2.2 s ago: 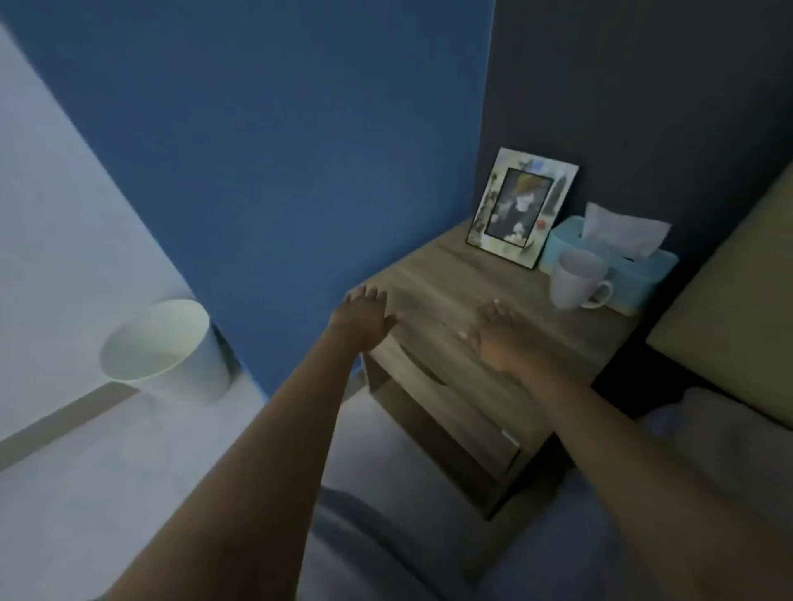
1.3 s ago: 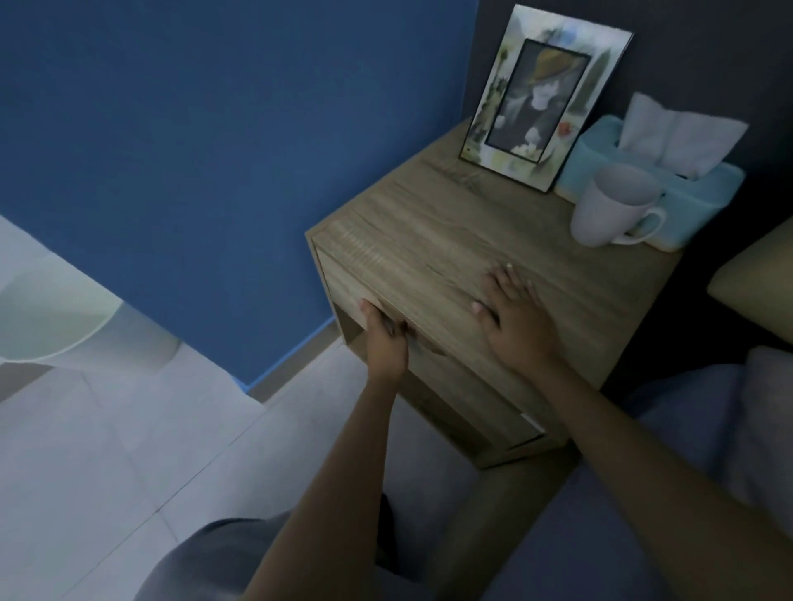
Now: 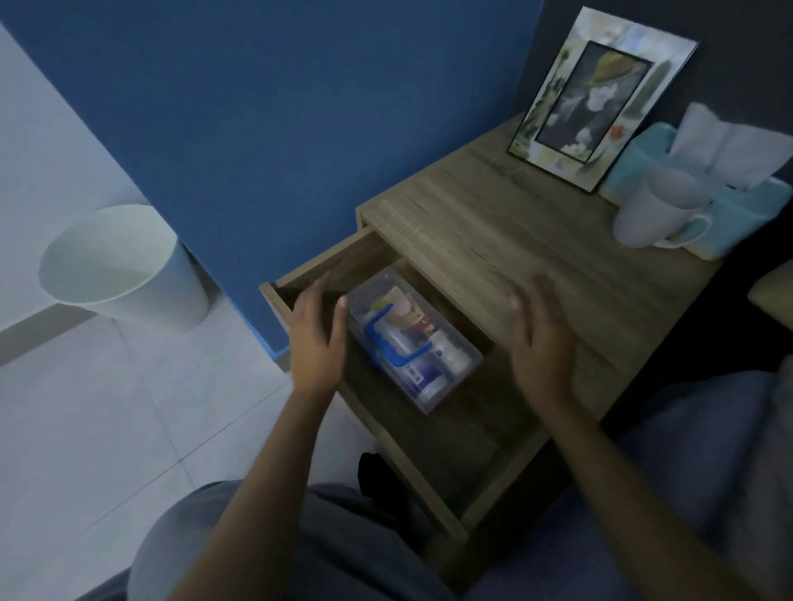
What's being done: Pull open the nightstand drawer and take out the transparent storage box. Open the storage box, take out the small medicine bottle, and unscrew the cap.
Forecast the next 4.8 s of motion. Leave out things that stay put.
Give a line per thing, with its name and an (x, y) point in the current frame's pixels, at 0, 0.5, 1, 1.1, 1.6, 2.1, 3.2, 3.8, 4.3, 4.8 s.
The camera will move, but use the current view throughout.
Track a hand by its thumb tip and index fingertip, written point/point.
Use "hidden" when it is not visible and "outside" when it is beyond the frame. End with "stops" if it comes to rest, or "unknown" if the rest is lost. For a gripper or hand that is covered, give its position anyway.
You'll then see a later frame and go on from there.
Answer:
transparent storage box with blue handle: (410, 340) (412, 335) (398, 322) (391, 316) (465, 230) (513, 194) (504, 182) (503, 182) (512, 176) (509, 170)
round pink bottle cap: hidden (401, 304) (384, 285) (377, 277) (433, 204) hidden hidden hidden hidden (486, 153)
left hand: (342, 296)/(327, 273) (381, 273)/(374, 295) (361, 245)/(349, 281) (348, 234)/(331, 273) (384, 171)/(380, 214) (449, 157)/(451, 178) (510, 183)/(510, 236) (498, 221)/(508, 233) (451, 189)/(430, 173) (446, 186)/(423, 173)
right hand: (513, 305)/(525, 282) (452, 359)/(474, 353) (443, 349)/(458, 342) (440, 344)/(454, 334) (546, 197)/(515, 220) (568, 167)/(558, 181) (567, 164)/(560, 158) (567, 164)/(554, 165) (610, 187)/(560, 201) (610, 98)/(596, 104)

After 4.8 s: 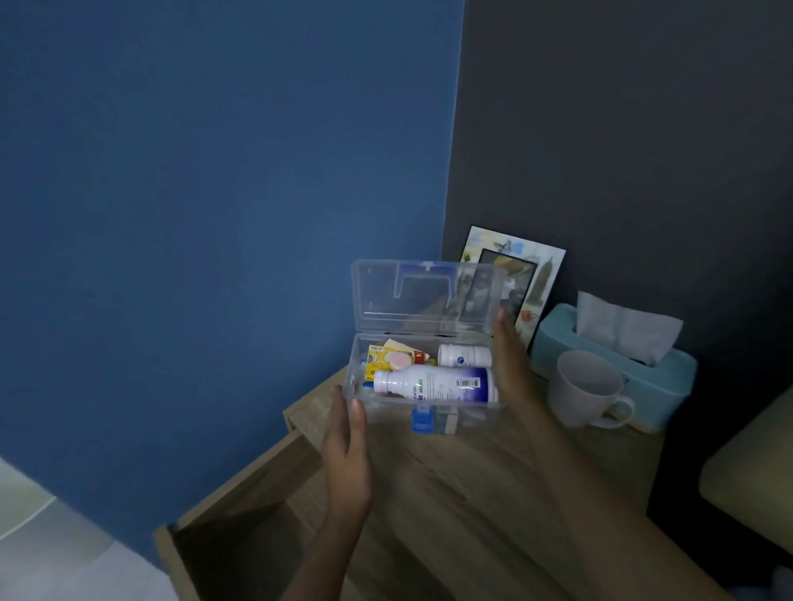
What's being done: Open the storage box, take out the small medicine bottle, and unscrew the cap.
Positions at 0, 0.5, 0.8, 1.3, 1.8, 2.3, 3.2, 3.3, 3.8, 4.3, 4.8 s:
small clear medicine bottle: hidden hidden hidden hidden (475, 518) (481, 536) (483, 531) (484, 529) (490, 529) stops
round pink bottle cap: (399, 361) (399, 361) (403, 357) (430, 424) (467, 515) (475, 531) (476, 526) (477, 527) (481, 527) (483, 523) (475, 520)
left hand: (357, 404)/(342, 380) (355, 390)/(340, 369) (398, 344)/(386, 340) (407, 341)/(398, 350) (464, 506)/(472, 491) (470, 520)/(480, 523) (476, 513)/(482, 530) (470, 507)/(484, 536) (475, 516)/(485, 503) (484, 517)/(487, 493) (472, 500)/(485, 517)
right hand: (499, 307)/(495, 302) (497, 305)/(487, 306) (500, 376)/(478, 366) (506, 374)/(477, 370) (479, 514)/(470, 491) (484, 537)/(477, 506) (485, 531)/(486, 498) (485, 533)/(484, 497) (494, 530)/(498, 494) (495, 528)/(497, 493) (492, 526)/(492, 492)

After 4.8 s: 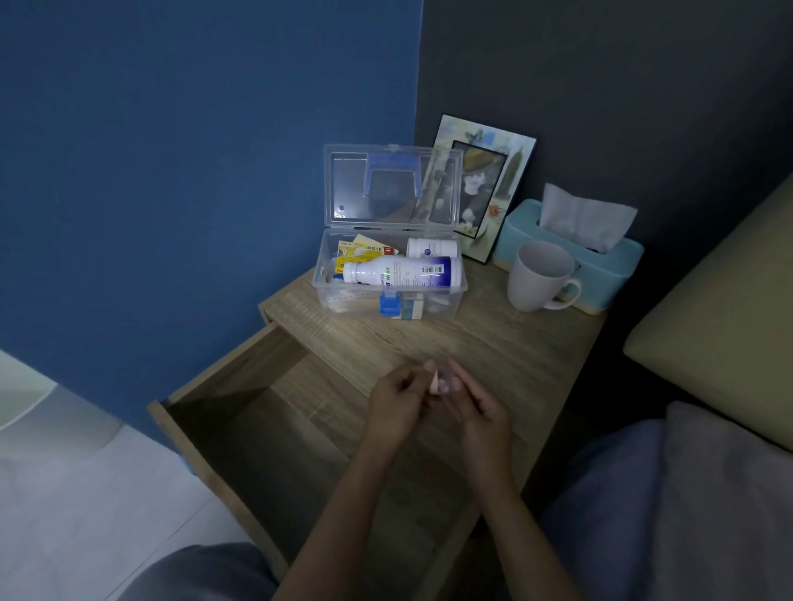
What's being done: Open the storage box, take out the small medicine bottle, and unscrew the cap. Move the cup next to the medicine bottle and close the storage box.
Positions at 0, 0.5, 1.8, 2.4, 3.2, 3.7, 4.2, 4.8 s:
small clear medicine bottle: (446, 382) (456, 380) (475, 396) stops
round pink bottle cap: (434, 380) (425, 385) (444, 395) stops
white mug: (539, 276) (539, 276) (539, 276) (540, 276) (519, 330) (517, 338) (521, 333) (521, 333)
left hand: (431, 365)/(443, 378) (429, 389)/(430, 375) (446, 401)/(439, 358) (431, 393)/(426, 352) (427, 395)/(425, 354) (428, 396)/(425, 354) (339, 284)/(317, 262) (312, 252)/(306, 253)
right hand: (448, 383)/(449, 357) (451, 387)/(459, 362) (465, 402)/(476, 367) (587, 274)/(568, 291) (570, 332)/(545, 344) (566, 340)/(544, 348) (461, 189)/(456, 198) (482, 178)/(469, 187)

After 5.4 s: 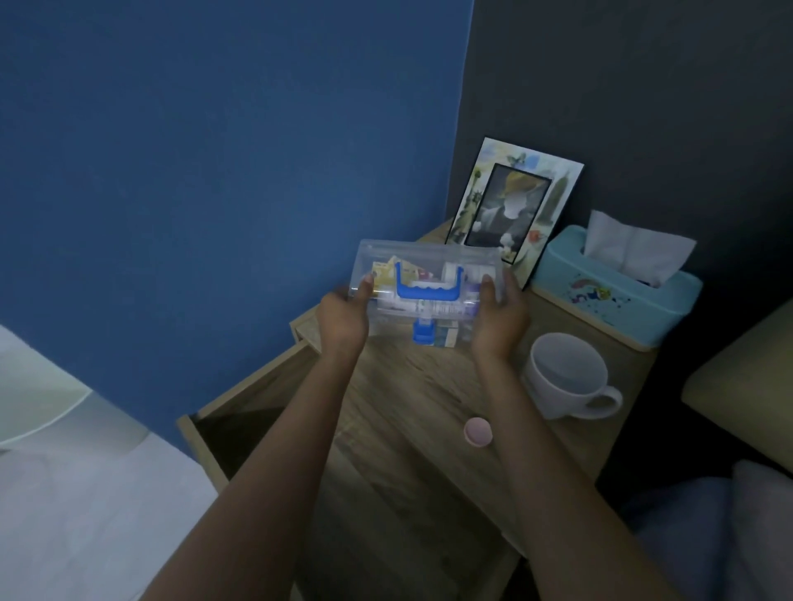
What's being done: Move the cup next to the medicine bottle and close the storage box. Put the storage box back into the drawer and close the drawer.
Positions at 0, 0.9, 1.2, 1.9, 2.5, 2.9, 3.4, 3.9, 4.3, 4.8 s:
transparent storage box with blue handle: (428, 292) (423, 294) (424, 291) (424, 290) (427, 292) (413, 301) (304, 375) (304, 450) (327, 454) (338, 460)
left hand: (367, 273)/(371, 298) (417, 318)/(437, 344) (419, 303)/(432, 335) (422, 302)/(437, 325) (367, 238)/(347, 246) (358, 253)/(363, 275) (240, 296)/(241, 327) (260, 373)/(267, 369) (296, 387)/(300, 406) (306, 392)/(310, 406)
right hand: (488, 280)/(492, 267) (491, 285)/(494, 266) (492, 286)/(496, 265) (490, 283)/(494, 264) (500, 252)/(521, 252) (486, 275)/(474, 284) (401, 364)/(385, 364) (369, 482)/(378, 463) (379, 493)/(388, 479) (390, 487)/(396, 475)

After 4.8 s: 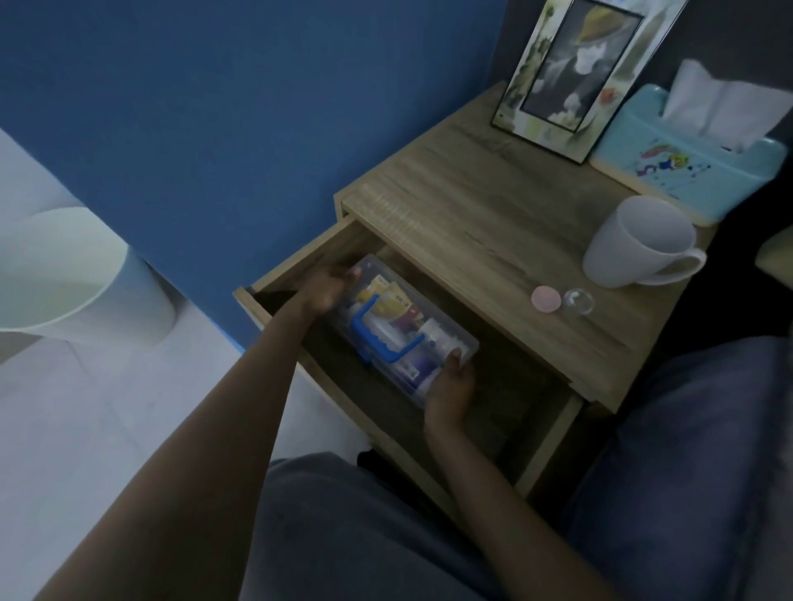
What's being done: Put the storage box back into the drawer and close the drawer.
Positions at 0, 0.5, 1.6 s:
wooden nightstand drawer: (415, 369) (419, 384) (449, 314)
left hand: (363, 267)/(362, 283) (308, 304)/(283, 300) (380, 214)/(380, 225)
right hand: (456, 352)/(457, 343) (436, 310)/(465, 265) (440, 294)/(458, 258)

